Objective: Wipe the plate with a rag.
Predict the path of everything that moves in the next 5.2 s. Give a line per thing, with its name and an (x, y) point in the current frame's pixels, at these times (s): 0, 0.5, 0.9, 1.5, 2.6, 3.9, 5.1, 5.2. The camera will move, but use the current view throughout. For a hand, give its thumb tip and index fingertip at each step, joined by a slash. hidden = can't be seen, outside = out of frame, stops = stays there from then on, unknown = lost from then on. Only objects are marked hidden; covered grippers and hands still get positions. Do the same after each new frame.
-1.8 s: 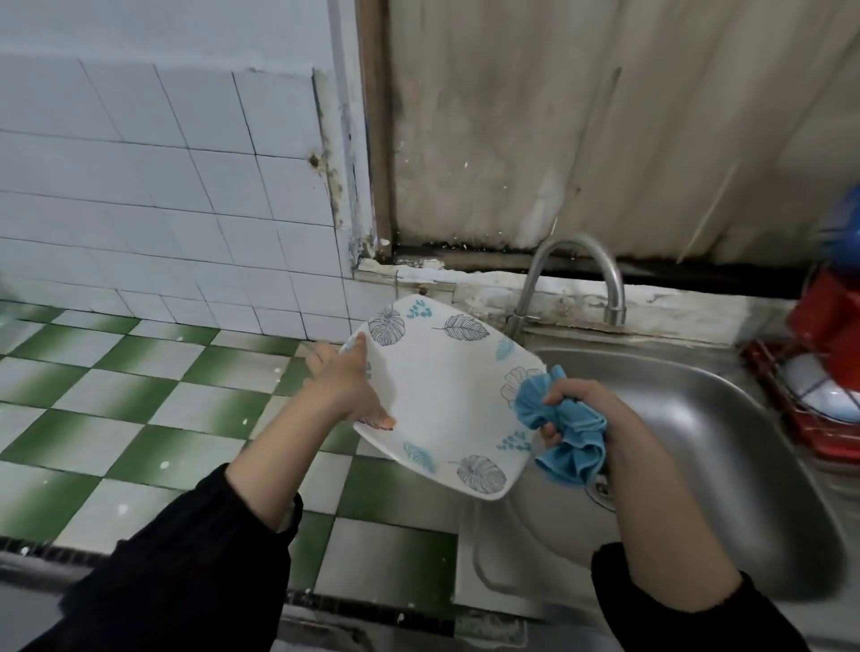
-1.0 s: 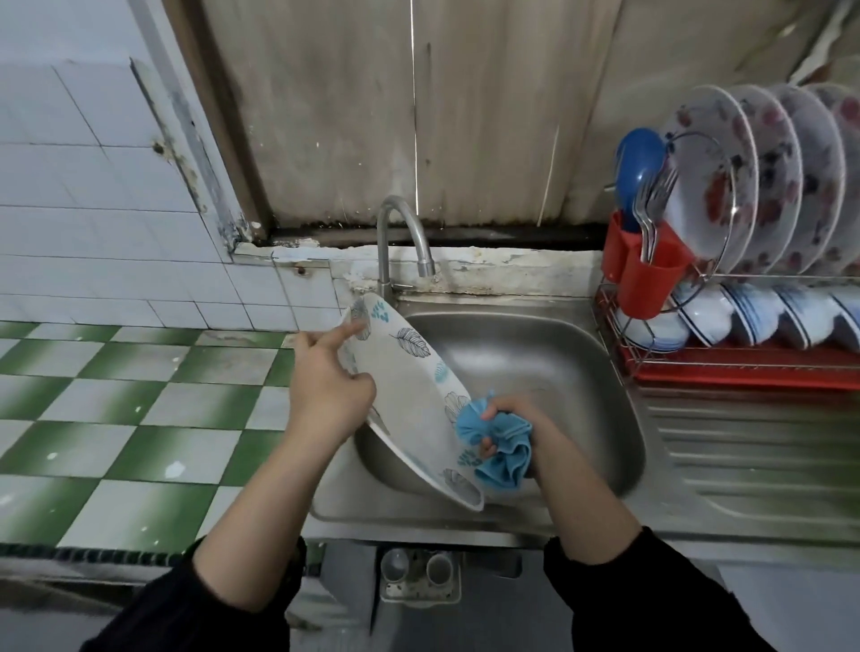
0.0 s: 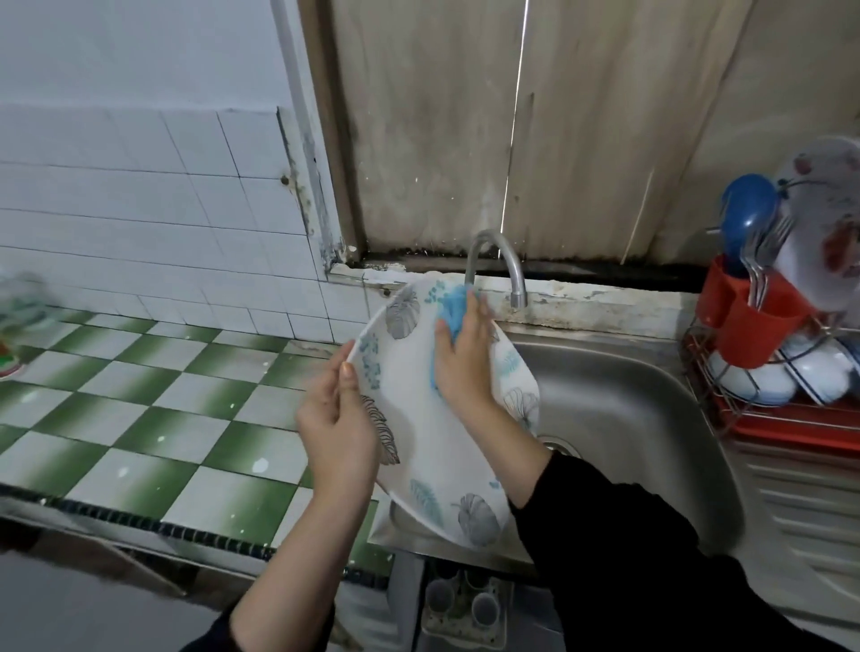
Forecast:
white square plate with leaf pattern: (437, 410) (440, 399) (408, 367) (409, 361) (403, 380) (368, 338) outside outside
blue rag: (450, 323) (463, 285) (455, 348) (494, 296) (527, 304) (437, 424) outside outside
left hand: (342, 366)/(352, 343) (333, 348)/(349, 327) (291, 319)/(300, 292) (295, 294)/(309, 268) (252, 350)/(259, 333) (256, 245)/(263, 218) outside outside
right hand: (439, 322)/(470, 293) (450, 285)/(486, 248) (446, 352)/(465, 301) (478, 294)/(524, 259) (503, 278)/(487, 280) (429, 419)/(447, 365) outside outside

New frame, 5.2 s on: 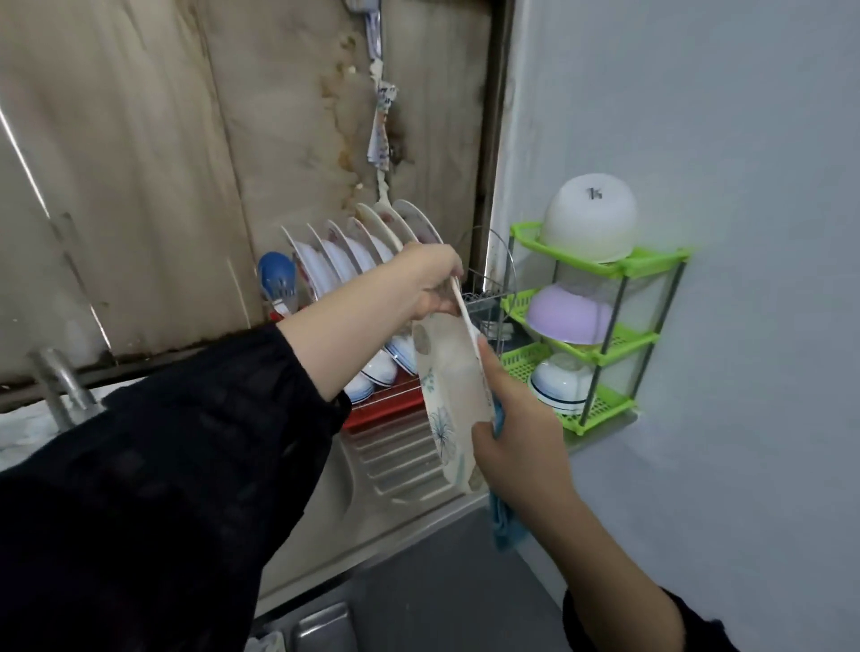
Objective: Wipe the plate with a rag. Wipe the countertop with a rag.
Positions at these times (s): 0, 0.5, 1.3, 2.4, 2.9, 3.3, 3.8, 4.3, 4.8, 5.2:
white square plate with leaf pattern: (454, 383) (534, 256) (471, 211) (455, 222) (450, 233) (450, 233) (450, 233) hidden hidden hidden
blue rag: (503, 491) (564, 355) (506, 269) (484, 288) (493, 290) (448, 364) (256, 478) outside outside outside
left hand: (453, 281)/(457, 266) (449, 235)/(438, 192) (443, 231)/(425, 212) (438, 232)/(421, 214) (443, 254)/(439, 233) (422, 327)/(435, 326) (214, 449)/(230, 437) outside outside outside
right hand: (482, 423)/(489, 328) (551, 307)/(563, 223) (492, 225)/(484, 173) (477, 266)/(477, 221) (482, 277)/(495, 240) (425, 356)/(443, 284) (226, 515)/(238, 404) outside outside outside

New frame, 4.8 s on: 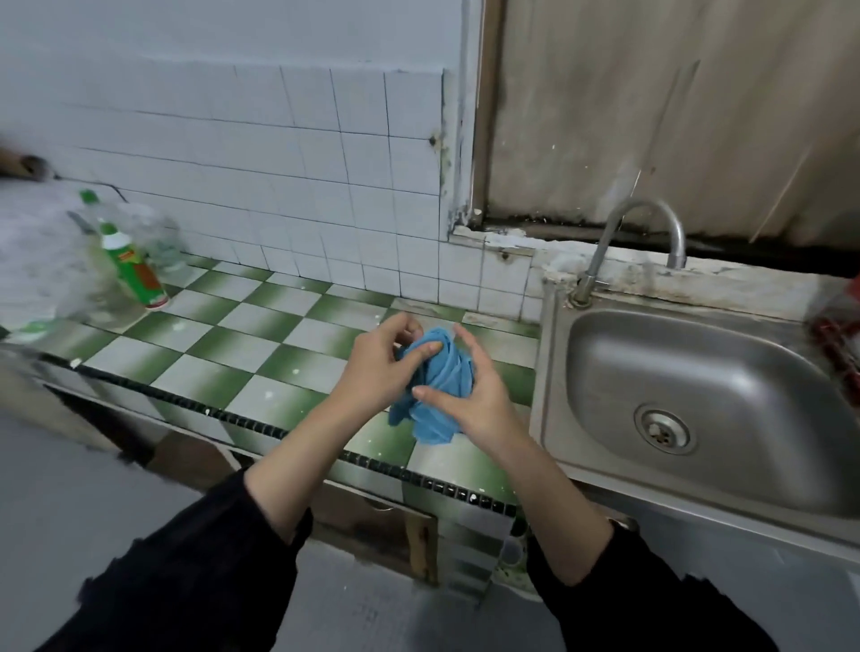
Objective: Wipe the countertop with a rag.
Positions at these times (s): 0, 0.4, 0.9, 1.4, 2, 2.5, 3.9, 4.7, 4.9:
blue rag: (435, 384) (408, 370) (419, 323) (403, 318) (362, 338) (378, 416) (498, 361) (507, 338) (446, 320)
left hand: (434, 343)/(421, 345) (415, 352)/(408, 336) (410, 312)/(408, 299) (404, 301)/(403, 283) (360, 301)/(353, 307) (343, 403)/(341, 390) (326, 405)/(312, 399) stops
right hand: (415, 389)/(449, 329) (411, 358)/(427, 328) (427, 308)/(416, 282) (400, 297)/(401, 252) (365, 359)/(375, 344) (386, 423)/(395, 391) (491, 366)/(506, 356) (497, 342)/(515, 335) (442, 325)/(453, 313)

